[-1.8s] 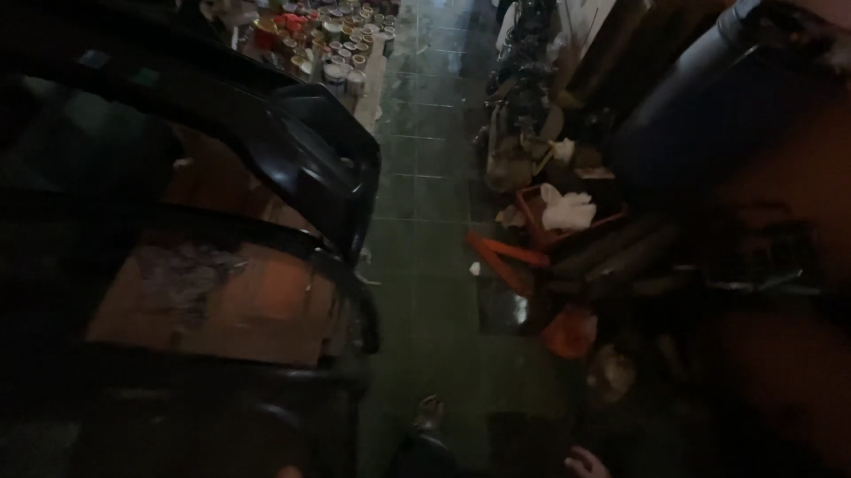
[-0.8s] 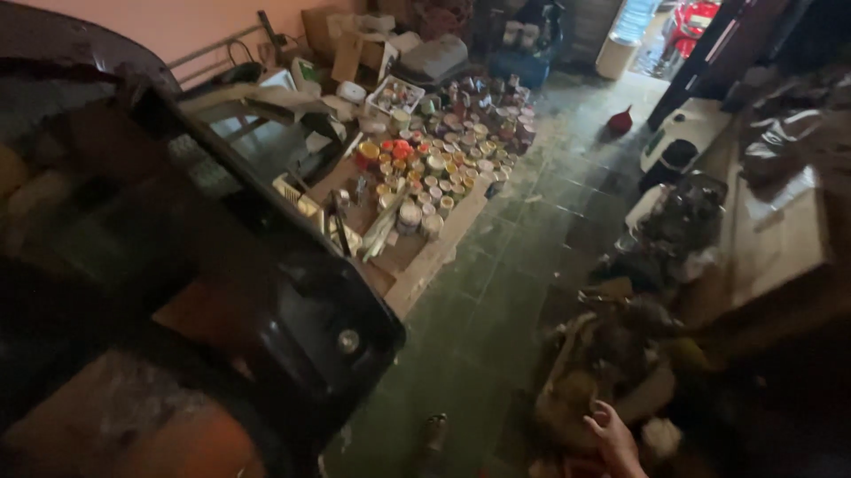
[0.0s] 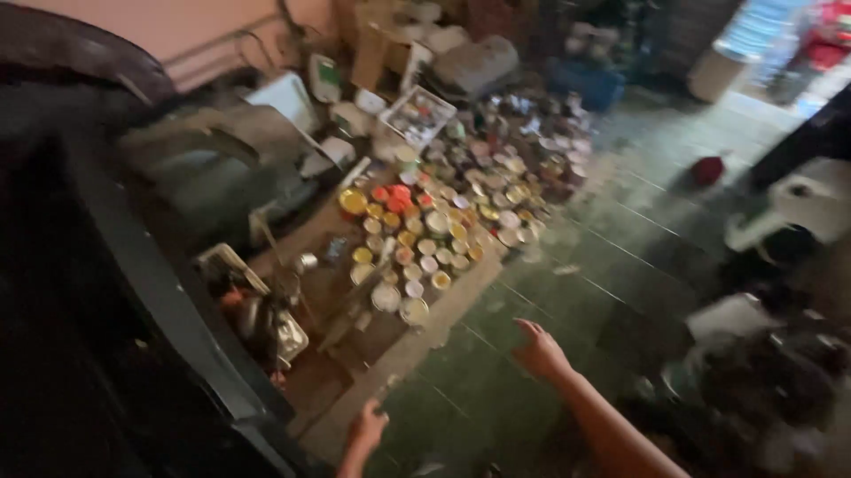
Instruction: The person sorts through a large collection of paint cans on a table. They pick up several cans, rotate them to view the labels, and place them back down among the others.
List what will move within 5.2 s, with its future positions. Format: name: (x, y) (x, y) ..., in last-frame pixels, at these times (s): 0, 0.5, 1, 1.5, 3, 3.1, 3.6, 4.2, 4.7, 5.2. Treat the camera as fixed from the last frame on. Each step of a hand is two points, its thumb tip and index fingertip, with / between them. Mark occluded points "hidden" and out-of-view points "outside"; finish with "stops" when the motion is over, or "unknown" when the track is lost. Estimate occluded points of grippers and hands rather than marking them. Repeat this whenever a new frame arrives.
left hand: (386, 406)/(376, 392) (422, 373)/(413, 380) (451, 300)/(441, 300) (369, 223)/(362, 215) (336, 190)/(324, 177) (333, 194)/(321, 175) (336, 186)/(318, 170) (310, 175)/(296, 174) (354, 183)/(341, 178) (367, 215)/(361, 215)
right hand: (518, 346)/(516, 313) (506, 256)/(497, 234) (467, 239)/(456, 226) (378, 209)/(371, 192) (372, 212)/(361, 199) (371, 212)/(361, 199) (370, 210)/(360, 197) (375, 208)/(370, 199) (372, 211)/(366, 203) (374, 209)/(365, 196)

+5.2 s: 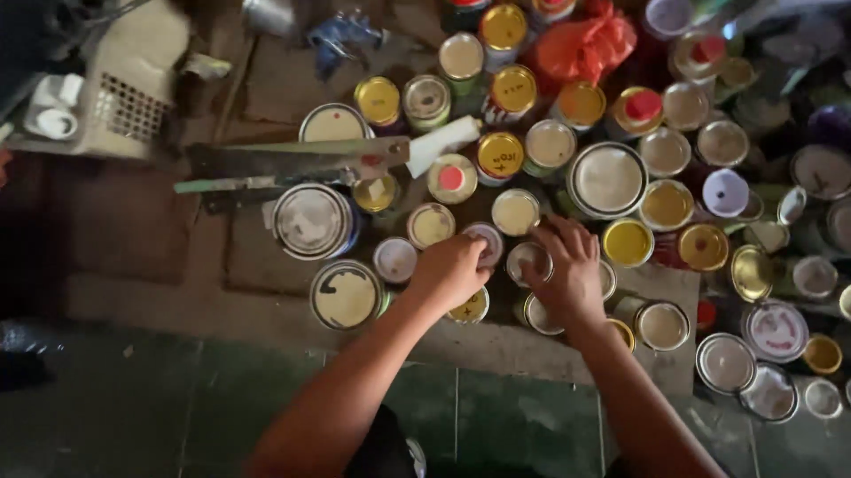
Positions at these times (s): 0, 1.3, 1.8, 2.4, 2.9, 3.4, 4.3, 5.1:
small green can with beige lid: (527, 264) (527, 264) (527, 264) (527, 264) (527, 264) (527, 264) (527, 264) (497, 259)
red and white can with red-spotted gold lid: (697, 247) (697, 247) (697, 247) (623, 247) hidden hidden hidden (635, 252)
left hand: (481, 268)/(479, 252) (461, 274)/(488, 236) (469, 248)/(485, 225) (476, 263)/(481, 233) (388, 218)/(385, 196) (398, 213)/(395, 195) (423, 221)/(417, 187) (467, 276)/(515, 254)
right hand: (518, 266)/(528, 232) (535, 244)/(565, 211) (585, 267)/(620, 229) (588, 258)/(625, 227) (569, 269)/(598, 230) (582, 263)/(620, 224) (553, 262)/(594, 219) (548, 259)/(585, 218)

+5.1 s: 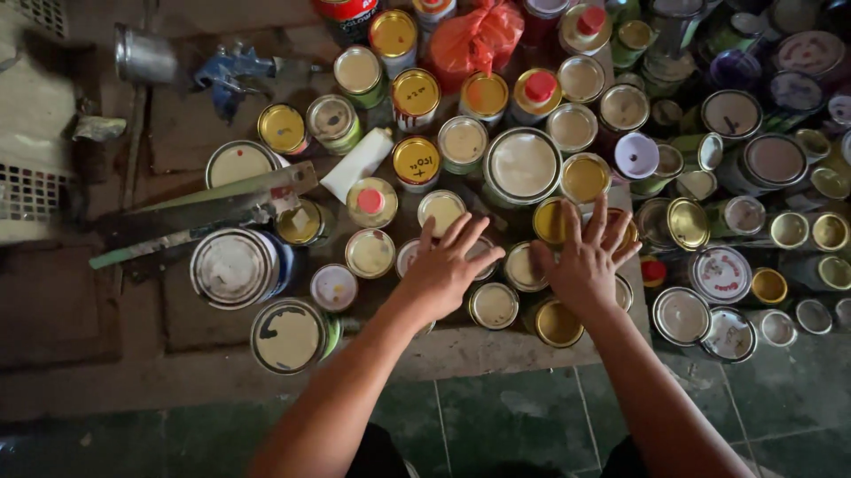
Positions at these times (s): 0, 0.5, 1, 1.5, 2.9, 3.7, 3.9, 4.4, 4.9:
small green can with beige lid: (479, 258) (488, 226) (485, 234) (484, 244) (492, 253) stops
small silver-rimmed paint can: (493, 305) (493, 305) (493, 305) (493, 305) (506, 309) (486, 312) (496, 324) stops
left hand: (451, 273)/(499, 247) (491, 256)/(481, 207) (493, 266)/(481, 215) (481, 275)/(488, 227) (508, 313)/(515, 280) (493, 311)/(509, 283) (473, 279)/(489, 250) (472, 274)/(480, 254) (492, 300)/(493, 253)
right hand: (532, 248)/(567, 202) (536, 250)/(571, 206) (534, 251)/(568, 205) (534, 251)/(569, 204) (538, 253)/(575, 205) (536, 271)/(547, 227) (521, 302)/(518, 248) (522, 317)/(532, 254) (577, 282)/(612, 234)

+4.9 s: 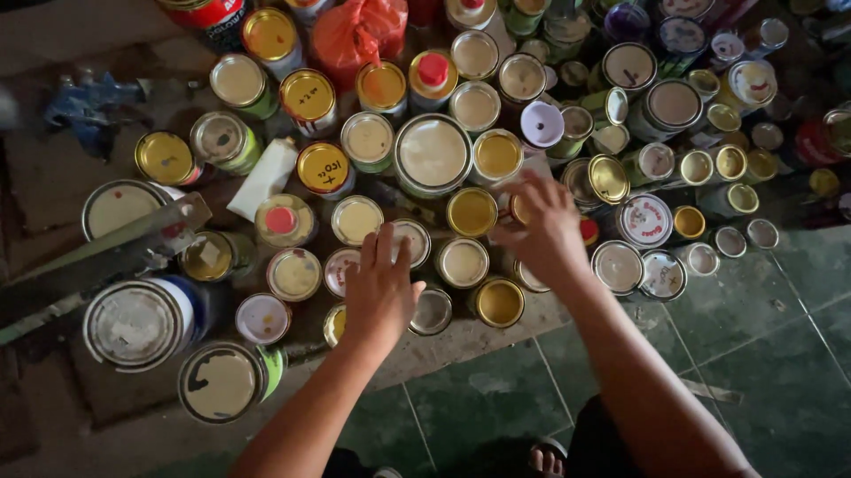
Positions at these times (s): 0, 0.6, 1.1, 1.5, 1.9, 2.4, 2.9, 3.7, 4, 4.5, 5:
red and white can with red-spotted gold lid: (527, 204) (569, 195) (538, 205) stops
small paint-streaked can with cream lid: (532, 271) (532, 271) (532, 271) (541, 271) (568, 255) (654, 165) stops
small can with gold lid marked 200: (340, 325) (340, 325) (340, 325) (340, 325) (340, 325) (340, 325) (340, 325) (340, 325) (340, 325) (451, 242) (464, 267)
left hand: (420, 285)/(406, 241) (432, 291)/(416, 241) (436, 292)/(414, 241) (436, 292)/(413, 240) (434, 291)/(411, 242) (436, 291)/(413, 240) (419, 281)/(405, 235) (427, 251)/(405, 215) (408, 217)/(404, 220) (470, 261)/(435, 231) (464, 280)/(450, 255)
right hand: (492, 243)/(508, 189) (556, 201)/(583, 163) (528, 256)/(557, 206) (520, 269)/(566, 243) (558, 251)/(597, 232) (512, 282)/(541, 250) (478, 321)/(505, 274) (493, 274)/(505, 229) (489, 237)/(489, 203) (498, 207)/(495, 192) (511, 215)/(499, 189)

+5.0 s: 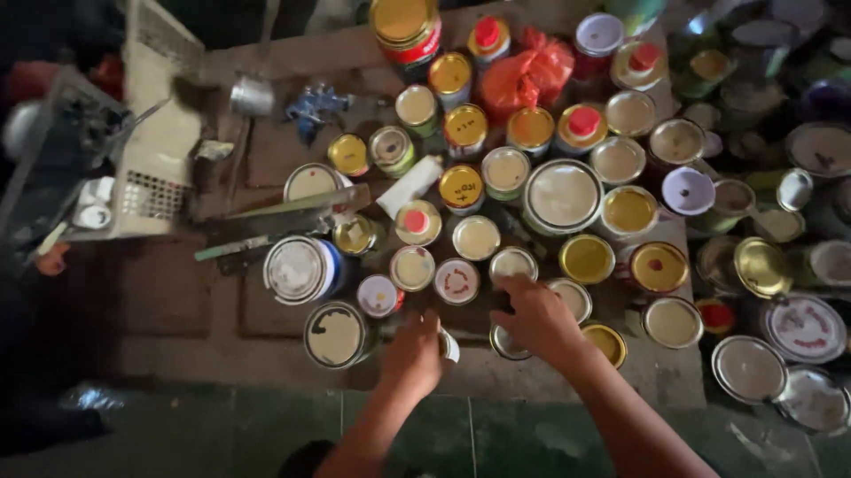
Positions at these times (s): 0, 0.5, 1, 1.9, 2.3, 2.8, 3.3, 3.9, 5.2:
left hand: (440, 358)/(434, 330) (422, 335)/(412, 319) (386, 303)/(363, 276) (420, 297)/(389, 255) (415, 294)/(383, 261) (467, 323)/(449, 270) (495, 365)/(489, 285) (495, 360)/(484, 286) (496, 361)/(484, 289)
right hand: (497, 317)/(498, 288) (478, 320)/(484, 291) (486, 321)/(490, 292) (487, 326)/(490, 297) (482, 326)/(484, 300) (559, 284)/(560, 276) (617, 291)/(655, 249) (633, 279)/(675, 238) (594, 299)/(610, 257)

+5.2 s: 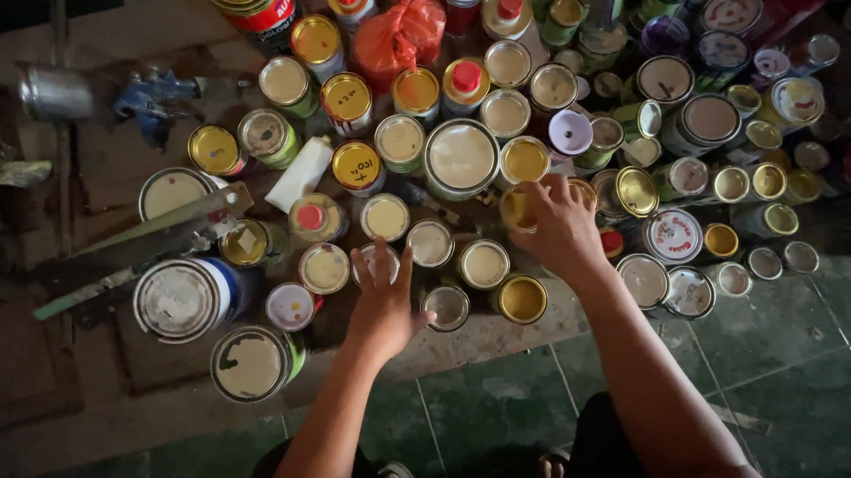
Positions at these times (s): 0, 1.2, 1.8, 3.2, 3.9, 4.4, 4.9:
small green can with beige lid: (429, 244) (429, 244) (459, 212) (441, 227) stops
small can with pale yellow lid: (384, 218) (384, 218) (384, 218) (394, 199) (393, 186) (391, 199) (386, 198)
left hand: (433, 318)/(405, 250) (439, 306)/(409, 239) (435, 302)/(403, 238) (417, 219)/(413, 181) (403, 204)/(377, 179) (408, 215)/(394, 191) (393, 206)/(388, 192)
right hand: (513, 235)/(522, 190) (461, 266)/(454, 233) (455, 245)/(466, 201) (449, 232)/(462, 209) (449, 228)/(462, 208) stops

